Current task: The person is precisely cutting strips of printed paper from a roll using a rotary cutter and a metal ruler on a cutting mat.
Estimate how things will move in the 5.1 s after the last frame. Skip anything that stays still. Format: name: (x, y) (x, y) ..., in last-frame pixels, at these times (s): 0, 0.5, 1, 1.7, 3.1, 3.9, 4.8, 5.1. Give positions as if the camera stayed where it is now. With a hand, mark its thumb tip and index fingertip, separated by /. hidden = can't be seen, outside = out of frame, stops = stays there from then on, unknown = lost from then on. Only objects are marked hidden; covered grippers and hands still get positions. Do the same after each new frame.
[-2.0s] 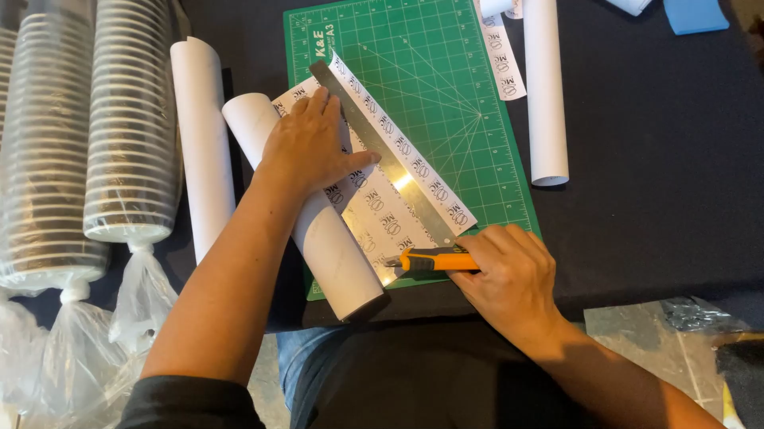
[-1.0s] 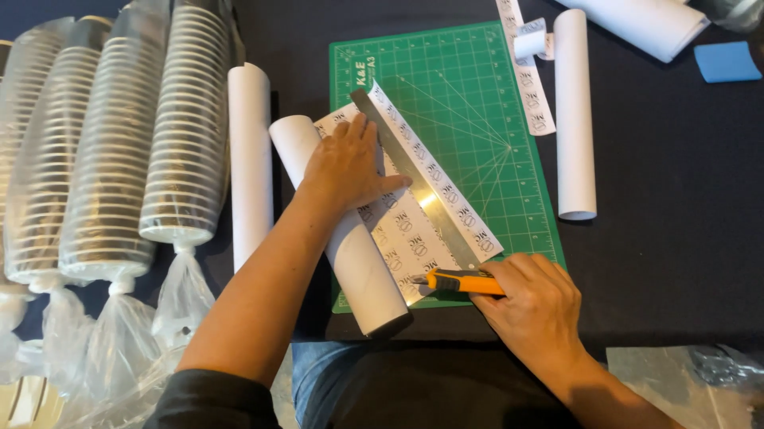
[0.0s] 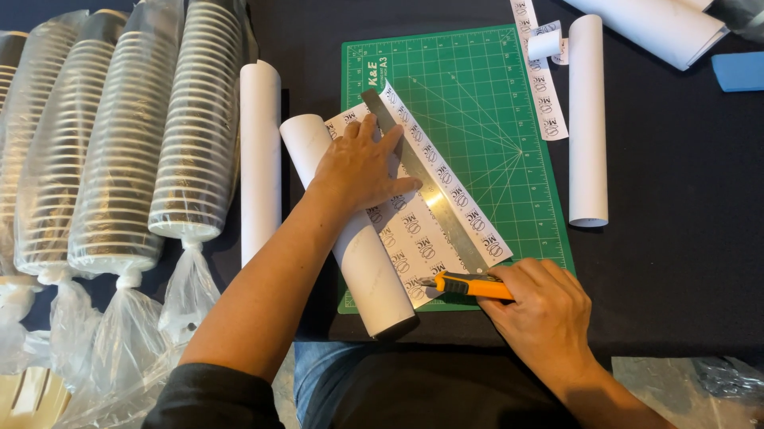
orange and black utility knife: (469, 286) (540, 211) (526, 167) (395, 113) (386, 114) (409, 152) (464, 230) (486, 258)
roll of logo-printed paper: (353, 231) (357, 227) (359, 223) (369, 224) (369, 225) (367, 221) (377, 215) (378, 214)
left hand: (421, 184)/(401, 130) (429, 194)/(384, 131) (432, 196)/(382, 130) (430, 195)/(381, 133) (429, 197)/(381, 127) (434, 193)/(384, 128) (439, 199)/(382, 137) (441, 202)/(389, 135)
right hand: (481, 282)/(493, 275) (541, 260)/(527, 244) (533, 177)/(521, 200) (410, 133)/(398, 102) (398, 130)/(388, 103) (426, 175)/(417, 152) (482, 265)/(474, 228) (504, 305)/(490, 255)

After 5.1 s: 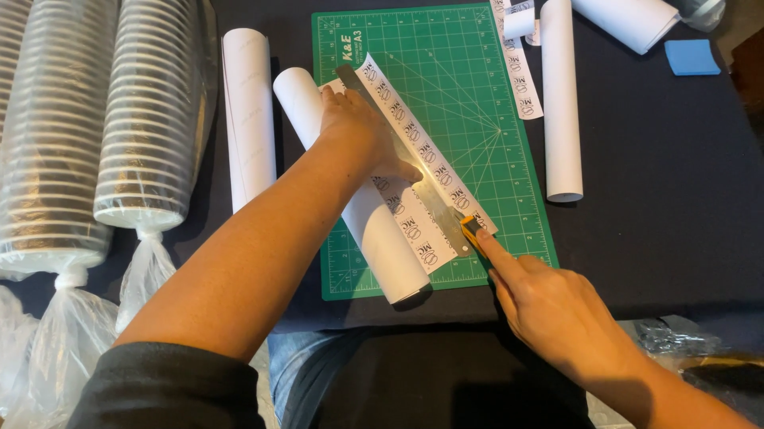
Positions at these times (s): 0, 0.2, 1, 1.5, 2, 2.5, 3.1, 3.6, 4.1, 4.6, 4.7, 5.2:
orange and black utility knife: (475, 236) (482, 250) (559, 250) (463, 213) (485, 138) (391, 99) (405, 81) (408, 67) (388, 94) (383, 97) stops
left hand: (427, 182)/(370, 114) (428, 181)/(370, 118) (425, 179)/(368, 117) (424, 178)/(367, 113) (427, 181)/(367, 117) (423, 183)/(363, 121) (417, 181)/(363, 116) (406, 183)/(365, 110) stops
right hand: (495, 282)/(479, 232) (503, 301)/(491, 248) (556, 287)/(565, 258) (472, 231)/(482, 210) (481, 175)/(491, 160) (404, 126)/(392, 89) (407, 109)/(417, 89) (407, 105)/(418, 84) (403, 121)/(391, 80) (396, 118)/(383, 85) stops

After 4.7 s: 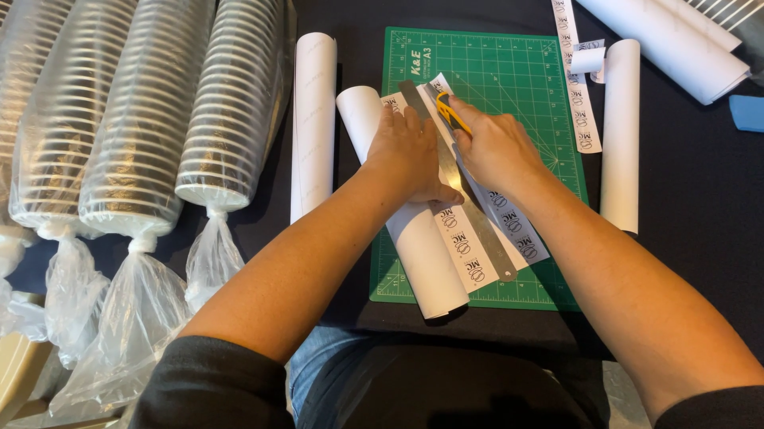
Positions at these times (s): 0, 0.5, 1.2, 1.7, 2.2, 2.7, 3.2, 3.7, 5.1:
orange and black utility knife: (450, 116) (449, 116) (472, 142) (473, 257) (508, 235) (547, 189) (521, 145) (535, 138) (506, 280)
metal ruler: (456, 181) (456, 180) (454, 180) (441, 187) (441, 196) (424, 204) (455, 193) (475, 181) (477, 184)
roll of logo-printed paper: (408, 216) (408, 214) (402, 214) (392, 216) (390, 217) (388, 198) (399, 219) (387, 226) (374, 231)
left hand: (466, 198)/(429, 126) (465, 200)/(430, 127) (457, 187)/(417, 138) (435, 175)/(408, 135) (431, 173)/(400, 124) (428, 125)/(430, 111) (433, 179)/(425, 175) (438, 151)/(413, 137) (470, 163)/(443, 97)
right hand: (461, 139)/(452, 106) (463, 140)/(452, 108) (472, 170)/(474, 146) (472, 277)/(482, 252) (518, 260)/(526, 235) (526, 211)/(551, 209) (502, 182)/(519, 165) (534, 164)/(551, 149) (519, 294)/(526, 263)

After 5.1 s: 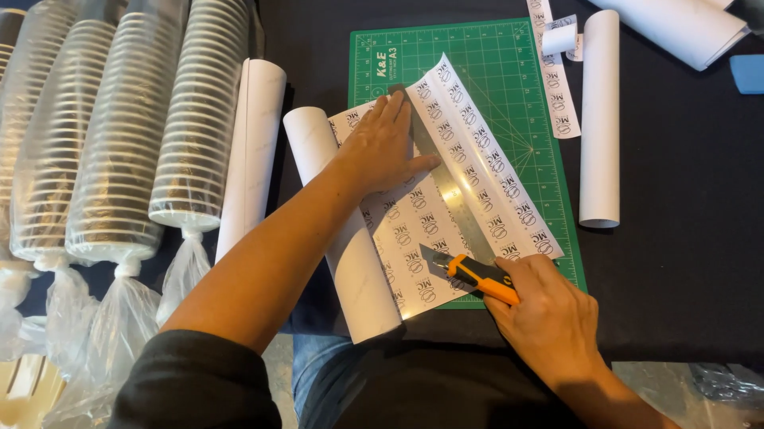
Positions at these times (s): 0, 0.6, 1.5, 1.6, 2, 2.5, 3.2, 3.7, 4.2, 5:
orange and black utility knife: (480, 278) (484, 288) (481, 290) (481, 290) (485, 294) (488, 294) (518, 250) (426, 110) (424, 111) (425, 126)
roll of logo-printed paper: (350, 236) (344, 236) (342, 233) (342, 234) (337, 232) (340, 234) (347, 226) (370, 220) (370, 219) (380, 213)
left hand: (439, 160)/(406, 96) (434, 162)/(404, 103) (433, 161)/(404, 100) (433, 161)/(404, 101) (436, 161)/(406, 100) (433, 160)/(405, 101) (444, 185)/(406, 98) (447, 189)/(402, 106) stops
right hand: (495, 291)/(498, 259) (494, 301)/(500, 267) (490, 303)/(501, 268) (491, 303)/(501, 270) (494, 285)/(507, 282) (491, 289)/(511, 282) (511, 270)/(514, 236) (437, 137)/(423, 94) (434, 132)/(421, 96) (440, 147)/(424, 101)

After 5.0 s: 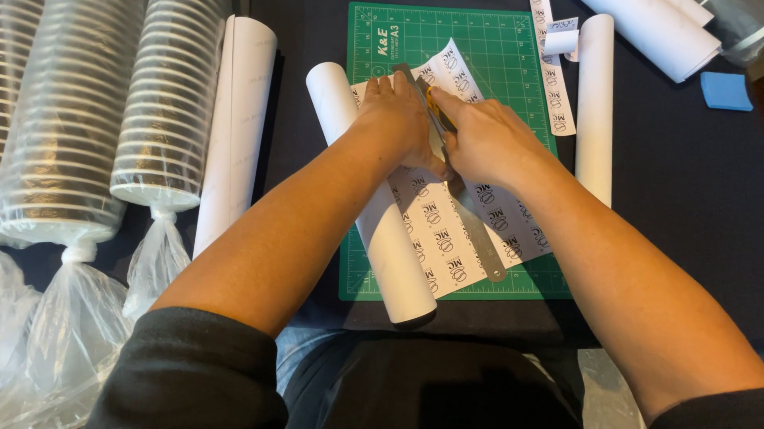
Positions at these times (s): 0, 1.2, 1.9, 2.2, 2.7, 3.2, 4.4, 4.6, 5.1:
orange and black utility knife: (437, 113) (499, 242) (526, 303) (535, 321) (556, 226) (693, 167) (474, 239) (462, 253) (461, 273)
metal ruler: (451, 181) (449, 171) (447, 173) (448, 173) (450, 175) (449, 176) (451, 153) (441, 160) (438, 167)
roll of logo-printed paper: (377, 203) (388, 201) (388, 200) (389, 201) (390, 203) (385, 204) (370, 191) (368, 193) (360, 198)
two-row printed paper strip: hidden hidden (481, 158) (481, 158) (481, 162) (590, 121) (529, 146) stops
left hand: (456, 183)/(420, 84) (460, 188)/(414, 96) (460, 191)/(414, 102) (460, 190)/(418, 98) (459, 190)/(414, 93) (455, 177)/(407, 89) (378, 126)/(381, 127) (425, 129)/(398, 96) (427, 149)/(391, 112)
right hand: (453, 137)/(436, 86) (514, 280)/(498, 223) (546, 359)/(530, 295) (557, 381)/(544, 317) (546, 248)/(572, 226) (672, 193)/(708, 180) (486, 254)/(494, 230) (466, 270)/(478, 238) (473, 285)/(481, 251)

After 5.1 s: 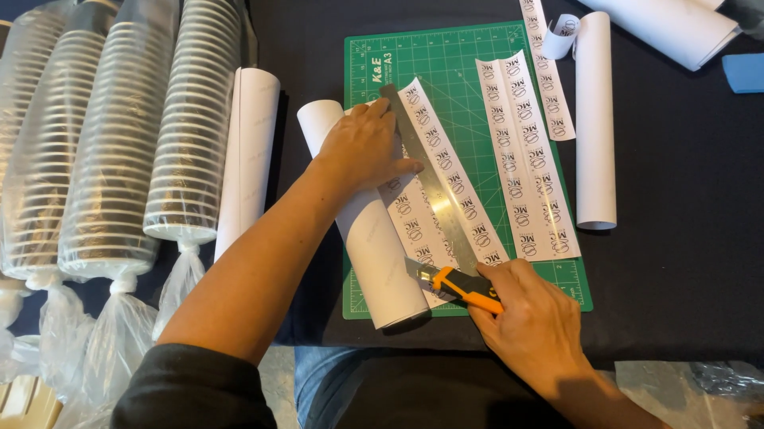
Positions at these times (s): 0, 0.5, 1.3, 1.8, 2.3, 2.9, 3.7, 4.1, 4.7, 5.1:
orange and black utility knife: (462, 288) (462, 291) (461, 291) (461, 291) (469, 300) stops
left hand: (423, 168)/(388, 135) (424, 175)/(391, 129) (424, 175)/(393, 128) (423, 175)/(394, 127) (424, 176)/(396, 124) (425, 177)/(394, 129) (424, 177)/(394, 126) (425, 178)/(394, 127) (427, 184)/(395, 126) (427, 185)/(394, 127)
right hand: (475, 299)/(480, 265) (476, 303)/(479, 270) (475, 302)/(481, 269) (472, 302)/(480, 269) (480, 294)/(492, 285) stops

